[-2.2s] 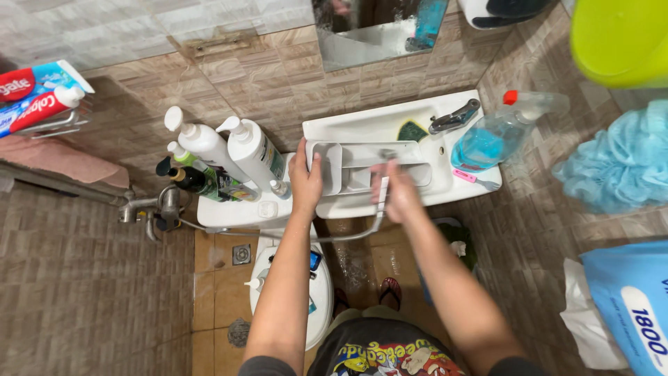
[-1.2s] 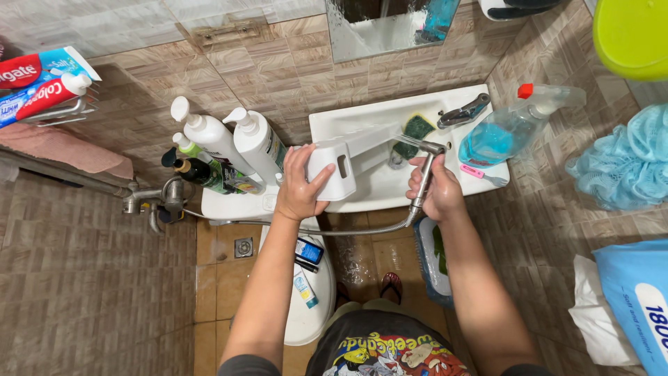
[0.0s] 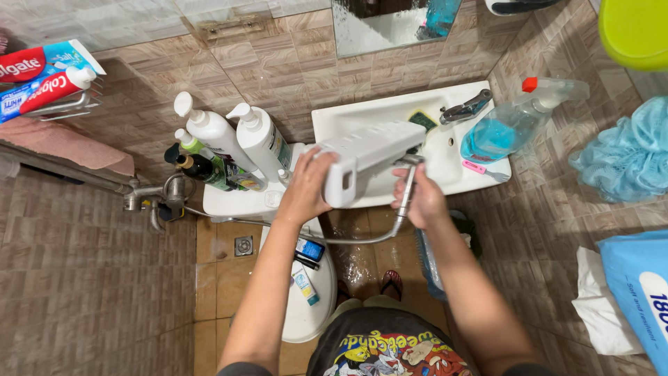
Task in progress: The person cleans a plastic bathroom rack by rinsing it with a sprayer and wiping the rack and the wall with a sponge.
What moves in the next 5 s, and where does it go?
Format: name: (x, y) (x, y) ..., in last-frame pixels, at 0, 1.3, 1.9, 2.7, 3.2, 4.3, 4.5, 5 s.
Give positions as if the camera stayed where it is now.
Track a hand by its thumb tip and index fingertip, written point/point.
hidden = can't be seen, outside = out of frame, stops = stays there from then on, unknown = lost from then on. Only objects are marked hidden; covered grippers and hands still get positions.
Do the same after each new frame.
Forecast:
white plastic bathroom rack: (367, 157) (354, 159) (313, 146) (295, 152) (307, 162) (274, 114) (246, 65) (230, 45)
chrome hand sprayer with hose: (409, 183) (411, 176) (388, 168) (368, 158) stops
left hand: (335, 201)/(335, 159) (334, 174)/(289, 138) (298, 195)/(236, 154) (293, 190)/(227, 157) (313, 233)/(296, 187) (164, 116)/(178, 111) (119, 78)/(149, 76) (110, 48)/(136, 59)
right hand: (425, 163)/(396, 173) (424, 157)/(397, 167) (391, 154)/(389, 156) (323, 180)/(339, 150) (364, 202)/(356, 176) (380, 81)/(350, 77) (356, 26)/(327, 23) (336, 15)/(317, 10)

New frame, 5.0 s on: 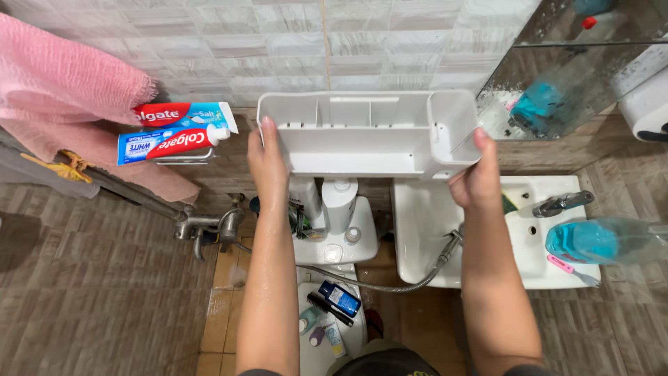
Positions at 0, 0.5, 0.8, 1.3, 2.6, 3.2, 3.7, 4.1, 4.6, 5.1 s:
white plastic bathroom rack: (367, 134) (368, 139) (371, 122) (373, 150) (378, 134) (374, 140) (370, 136) (366, 137) (368, 145) (372, 145)
left hand: (266, 120)/(271, 123) (269, 128)/(275, 133) (260, 108)/(268, 113) (280, 152)/(278, 141) (267, 134)/(283, 138) (269, 137)/(287, 149) (267, 134)/(281, 139) (268, 136)/(278, 141) (374, 178)/(369, 182) (379, 191)/(375, 175)
right hand: (480, 132)/(453, 117) (483, 137)/(450, 120) (505, 117)/(467, 99) (480, 151)/(454, 135) (501, 143)/(471, 126) (485, 152)/(456, 138) (480, 145)/(451, 140) (476, 147)/(450, 144) (435, 161)/(434, 165) (439, 167)/(438, 161)

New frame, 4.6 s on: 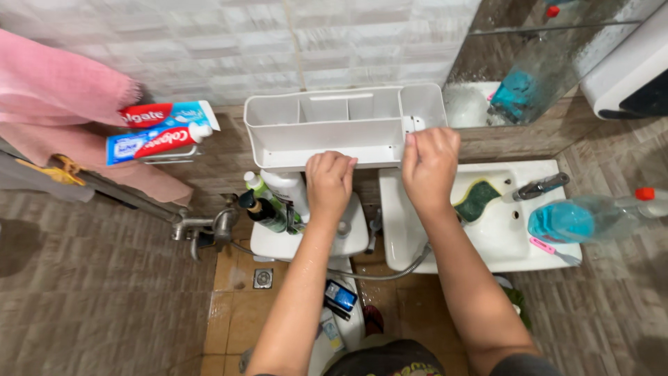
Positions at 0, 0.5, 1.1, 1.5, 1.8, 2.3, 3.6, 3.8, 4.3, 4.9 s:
chrome hand sprayer with hose: (427, 251) (427, 251) (427, 251) (427, 251) (427, 251) (427, 251) (427, 251) (427, 251) (464, 233) (461, 245)
pair of black and grey-yellow toiletry tubes: (294, 219) (294, 219) (294, 219) (294, 219) (294, 219) (294, 219) (334, 244) (382, 239) (413, 222) (449, 219)
left hand: (355, 160)/(350, 163) (361, 172)/(356, 157) (325, 243)/(326, 230) (309, 274)/(311, 265) (298, 288)/(299, 280) (306, 256)/(297, 241) (343, 255)/(333, 235) (384, 240)/(376, 230) (407, 207)/(403, 208) (445, 223)/(444, 216)
right hand: (410, 137)/(409, 141) (414, 143)/(412, 137) (346, 239)/(344, 233) (317, 269)/(318, 263) (303, 293)/(303, 288) (324, 244)/(325, 233) (345, 245)/(344, 241) (422, 222)/(411, 220) (451, 235)/(455, 233) (472, 247)/(453, 261)

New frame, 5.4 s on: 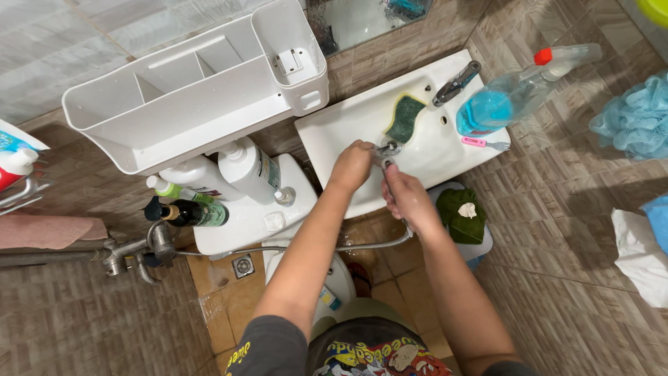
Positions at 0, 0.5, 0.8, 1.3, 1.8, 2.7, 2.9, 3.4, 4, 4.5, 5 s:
chrome hand sprayer with hose: (388, 172) (397, 159) (384, 162) stops
pair of black and grey-yellow toiletry tubes: (377, 154) (384, 154) (364, 154) (332, 163) (190, 41) (231, 12) (223, 24) hidden hidden hidden hidden
left hand: (367, 158)/(373, 156) (367, 159)/(373, 159) (353, 159)/(357, 157) (310, 182)/(318, 166) (112, 86)/(86, 12) (209, 43)/(208, 26) (214, 71)/(206, 29) (254, 207)/(249, 194) (271, 278)/(269, 270) (287, 278)/(287, 273) (299, 273)/(295, 266)
right hand: (396, 164)/(388, 190) (404, 146)/(391, 168) (374, 164)/(383, 151) (329, 177)/(336, 163) (205, 53)/(211, 22) (235, 41)/(240, 19) (234, 48)/(228, 14) (261, 193)/(263, 189) (284, 268)/(286, 263) (297, 277)/(299, 273) (322, 285)/(322, 273)

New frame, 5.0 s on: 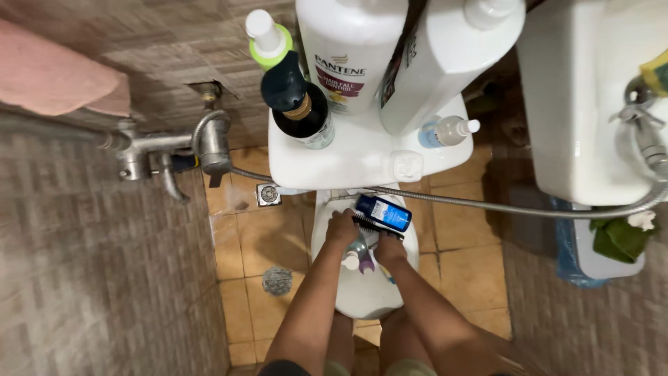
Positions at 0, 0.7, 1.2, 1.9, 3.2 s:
black round hairbrush: (376, 228) (360, 228) (338, 225) (327, 265) outside
dark blue bottle: (384, 212) (384, 212) (390, 215) (370, 246) outside
small white, blue and yellow tube: (387, 274) (377, 245) (378, 260) (382, 315) hidden
left hand: (357, 225)/(352, 213) (357, 226)/(348, 218) (330, 222)/(322, 216) (344, 244)/(321, 222) outside
right hand: (378, 247)/(381, 232) (384, 227)/(382, 207) (371, 217)/(367, 201) (363, 263)/(356, 236) outside

